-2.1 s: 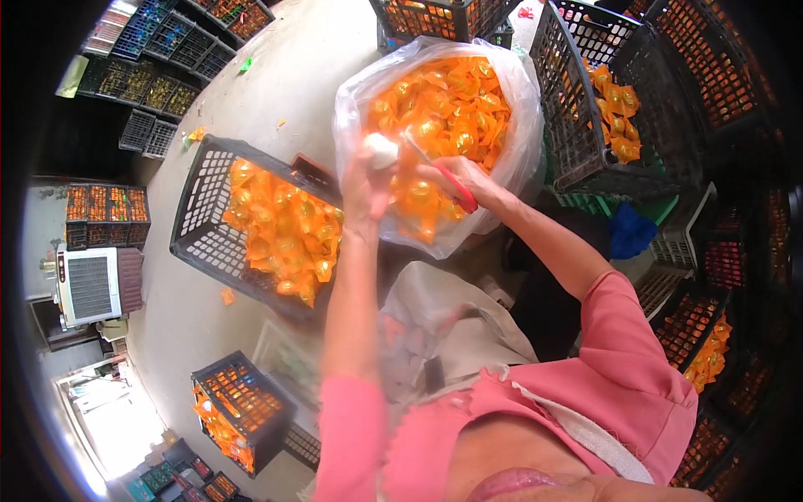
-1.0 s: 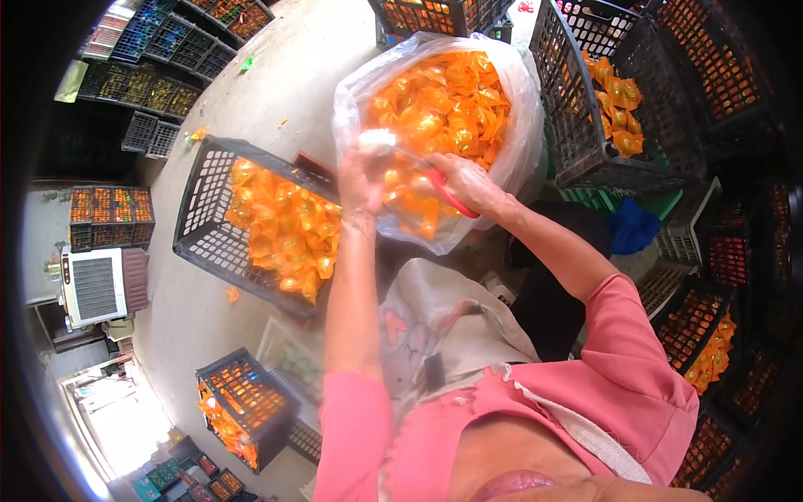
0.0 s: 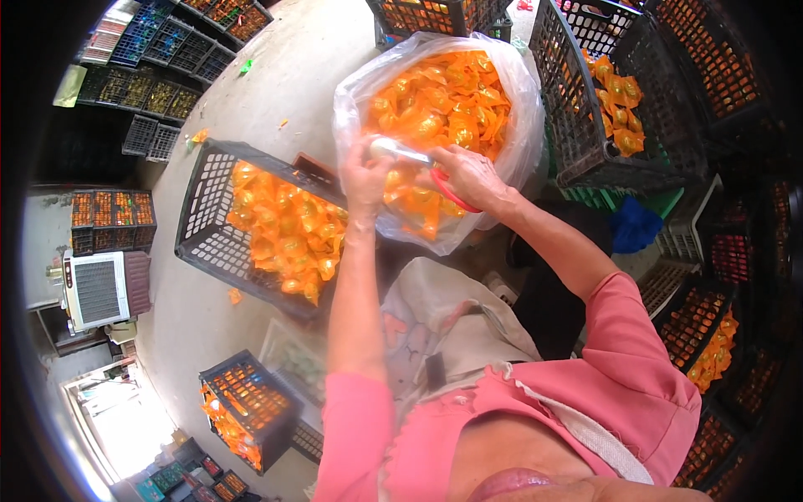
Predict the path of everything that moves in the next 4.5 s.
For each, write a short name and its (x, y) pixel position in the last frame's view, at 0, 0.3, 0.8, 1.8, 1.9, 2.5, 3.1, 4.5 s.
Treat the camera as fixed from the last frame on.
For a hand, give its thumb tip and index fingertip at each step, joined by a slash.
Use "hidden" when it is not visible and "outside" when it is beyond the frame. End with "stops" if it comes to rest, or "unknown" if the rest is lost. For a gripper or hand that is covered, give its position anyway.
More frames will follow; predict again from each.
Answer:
red-handled scissors: (435, 169) (440, 174) (436, 172) (439, 173) (439, 172) (436, 166) (447, 162) (429, 189)
left hand: (389, 155)/(380, 137) (383, 149)/(372, 133) (369, 146)/(375, 133) (370, 141)/(382, 140) (368, 141)/(381, 139) (367, 141)/(381, 136) (375, 138)/(385, 132) (360, 149)/(368, 139)
right hand: (419, 180)/(436, 161) (419, 180)/(439, 177) (418, 184)/(433, 161) (418, 178)/(429, 177) (417, 177)/(429, 178) (419, 173)/(438, 166) (425, 164)/(435, 151) (410, 191)/(418, 191)

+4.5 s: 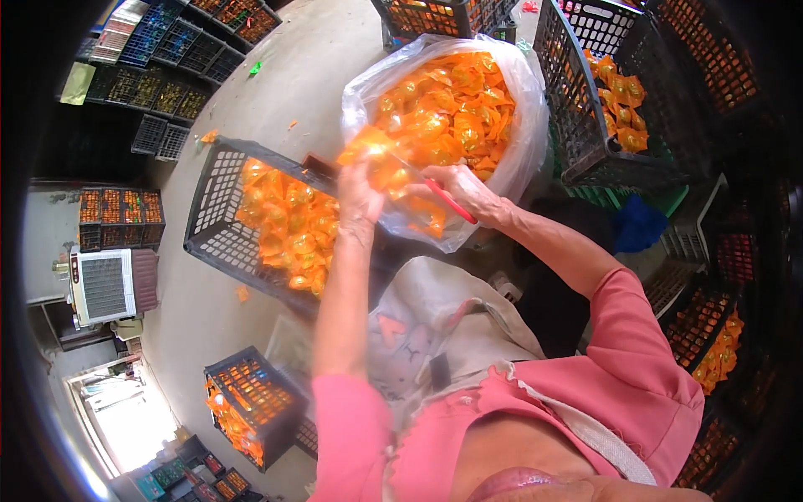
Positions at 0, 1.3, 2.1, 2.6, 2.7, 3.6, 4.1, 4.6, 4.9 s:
red-handled scissors: (433, 187) (444, 174) (437, 175) (439, 172) (439, 172) (460, 161) (468, 148) (484, 155) (485, 143)
orange egg packet: (371, 152) (384, 150) (396, 152) (392, 149) (387, 150) (415, 154) hidden hidden hidden
left hand: (365, 148)/(373, 138) (393, 161)/(388, 147) (410, 166)/(398, 143) (391, 154)/(391, 140) (398, 156)/(397, 142) (407, 142)/(413, 140) (330, 165)/(337, 164) (420, 433)/(410, 435) (383, 420)/(384, 423)
right hand: (414, 189)/(422, 189) (432, 187)/(444, 168) (424, 186)/(442, 171) (422, 184)/(441, 174) (423, 184)/(440, 169) (437, 167)/(445, 159) (461, 113)/(452, 136) (463, 137)/(461, 152) (469, 126)/(469, 140)

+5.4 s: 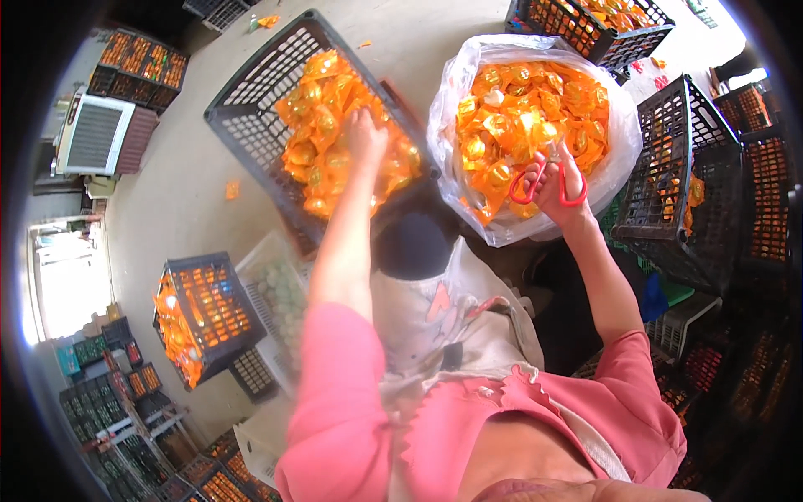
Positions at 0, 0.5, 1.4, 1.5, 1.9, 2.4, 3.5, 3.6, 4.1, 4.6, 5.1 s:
red-handled scissors: (550, 171) (532, 190) (550, 166) (551, 164) (558, 163) (549, 164) (550, 164) (542, 164) (504, 187) (537, 170) (543, 170)
orange egg packet: hidden (426, 115) (510, 105) (507, 104) (513, 99) (514, 113) hidden hidden hidden hidden hidden
pale blue-green egg: hidden hidden hidden hidden hidden hidden hidden hidden (426, 151) (476, 157) (462, 156)
orange egg packet: hidden hidden hidden hidden hidden hidden hidden hidden (445, 112) (496, 116) (489, 112)
left hand: (380, 127)/(366, 112) (402, 104)/(423, 100) (514, 116)/(512, 94) (513, 114)/(512, 94) (512, 112)/(514, 101) (512, 112)/(514, 105) (387, 118)/(364, 117) (381, 119)/(359, 120) (437, 114)/(442, 112) (499, 125)/(500, 117) (489, 123)/(486, 111)
right hand: (560, 143)/(535, 155) (515, 167)/(505, 169) (534, 160)/(544, 169) (536, 159)/(545, 167) (544, 161)/(550, 161) (535, 168)/(550, 163) (548, 147)/(531, 157) (534, 149)/(521, 161) (488, 187)/(485, 182) (521, 168)/(527, 162) (528, 175)/(536, 165)

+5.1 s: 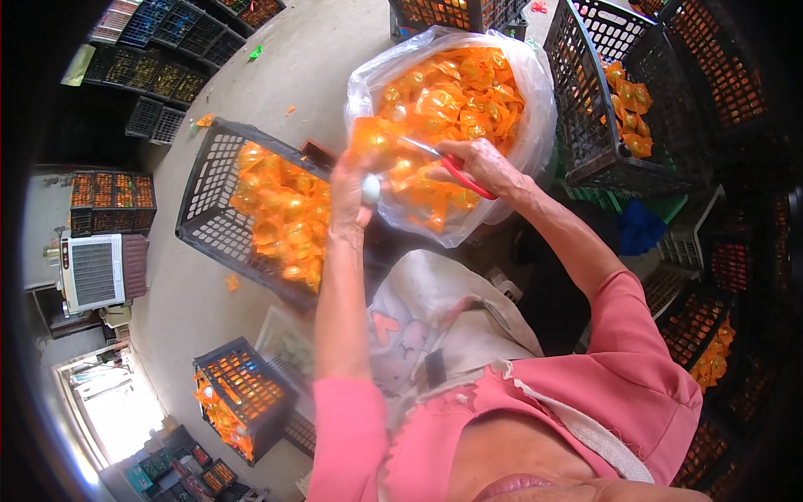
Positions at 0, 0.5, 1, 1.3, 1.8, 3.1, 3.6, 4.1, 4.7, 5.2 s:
red-handled scissors: (448, 164) (445, 169) (469, 140) (481, 143) (465, 157) (430, 169) (427, 200) (441, 178) (448, 172) (449, 164)
pale blue-green egg: (370, 190) (381, 187) (390, 174) (269, 237) hidden hidden hidden hidden hidden hidden
orange egg packet: (375, 141) (396, 142) (438, 104) hidden hidden hidden hidden hidden hidden hidden
pale blue-green egg: hidden hidden (399, 147) (245, 216) hidden hidden hidden hidden hidden hidden
orange egg packet: hidden hidden hidden hidden hidden (309, 268) (361, 163) (379, 146) (383, 140) (386, 137)
left hand: (377, 151)/(375, 140) (385, 151)/(383, 142) (387, 144)/(396, 136) (226, 234)/(249, 219) outside (319, 274)/(309, 270) (343, 154)/(348, 146) (380, 141)/(376, 133) (382, 144)/(384, 129) (390, 143)/(390, 133)
right hand: (431, 178)/(444, 162) (426, 180)/(441, 160) (451, 115)/(444, 132) (465, 115)/(456, 132) (448, 146)/(449, 154) (418, 180)/(420, 182) (404, 209)/(408, 193) (419, 179)/(431, 171) (427, 179)/(441, 169) (431, 173)/(447, 161)

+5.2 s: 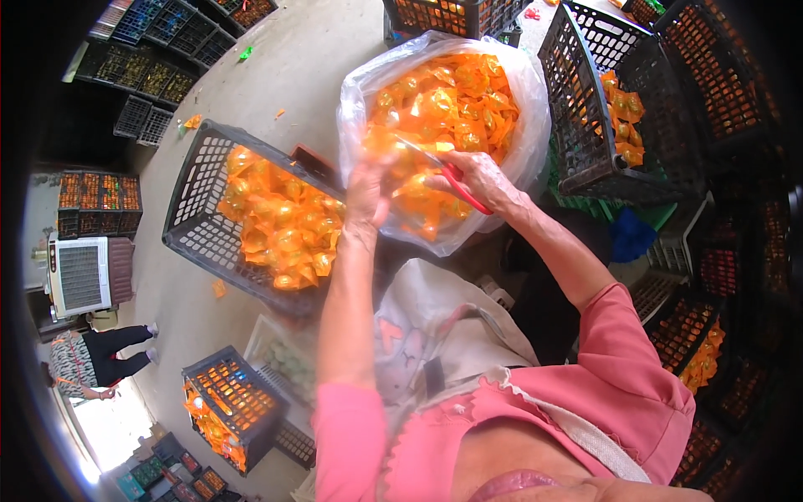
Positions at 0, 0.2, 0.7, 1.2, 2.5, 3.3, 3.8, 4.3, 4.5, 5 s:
red-handled scissors: (447, 173) (453, 175) (452, 178) (473, 151) (449, 176) (449, 173) (455, 169) (449, 171) (454, 169) (447, 173)
orange egg packet: (383, 144) (389, 148) (396, 149) (441, 107) hidden hidden hidden hidden hidden hidden
pale egg: hidden hidden hidden (397, 161) (385, 141) (385, 148) (388, 153) (393, 156) (395, 154) (384, 151)
left hand: (387, 151)/(387, 141) (383, 150)/(385, 139) (398, 153)/(397, 140) (383, 147)/(395, 148) (391, 146)/(388, 127) (408, 153)/(396, 136) (413, 160)/(401, 141) (414, 165)/(400, 146) (415, 165)/(399, 146) (402, 162)/(392, 144)
right hand: (429, 183)/(444, 170) (433, 186)/(449, 174) (434, 188)/(455, 177) (459, 131)/(451, 156) (431, 181)/(438, 163) (434, 179)/(444, 163) (437, 176)/(448, 168) (436, 180)/(448, 166) (437, 177)/(452, 163) (430, 183)/(445, 172)

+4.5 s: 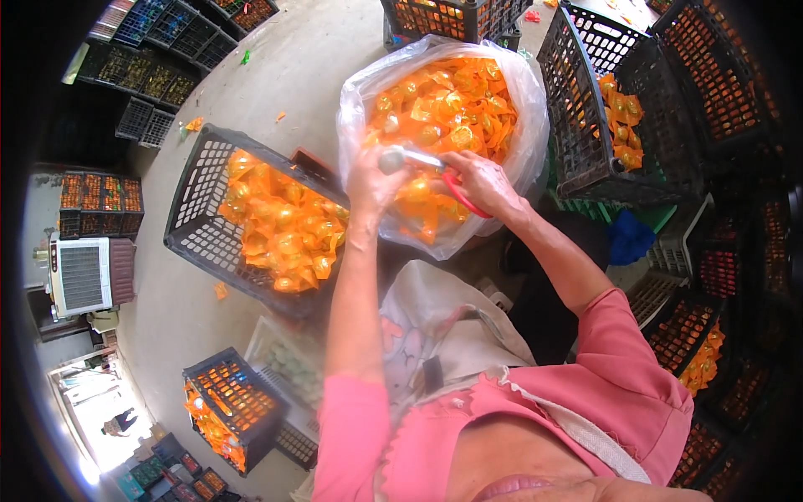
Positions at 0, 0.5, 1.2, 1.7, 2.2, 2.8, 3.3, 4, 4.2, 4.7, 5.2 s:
red-handled scissors: (449, 173) (443, 177) (446, 175) (443, 180) (444, 173) (433, 179) (446, 179) (460, 175) (466, 147) (432, 175) (403, 219)
pale egg: (390, 159) (379, 156) (382, 160) (386, 161) (380, 160) (326, 177) (275, 375) hidden hidden hidden hidden
orange egg packet: hidden hidden hidden hidden hidden hidden hidden hidden hidden (288, 272) (313, 221)
left hand: (411, 169)/(394, 151) (397, 167)/(387, 149) (407, 168)/(392, 154) (408, 169)/(394, 155) (397, 166)/(382, 156) (308, 164)/(329, 166) (272, 376)/(260, 369) (294, 454)/(293, 446) (282, 361)/(278, 355) (296, 287)/(291, 280) (311, 218)/(313, 208)
right hand: (432, 182)/(447, 168) (425, 188)/(440, 177) (432, 183)/(443, 172) (429, 190)/(440, 169) (431, 184)/(444, 176) (422, 178)/(425, 175) (434, 187)/(440, 181) (447, 176)/(450, 175) (446, 146)/(456, 157) (417, 171)/(421, 181) (394, 224)/(404, 231)

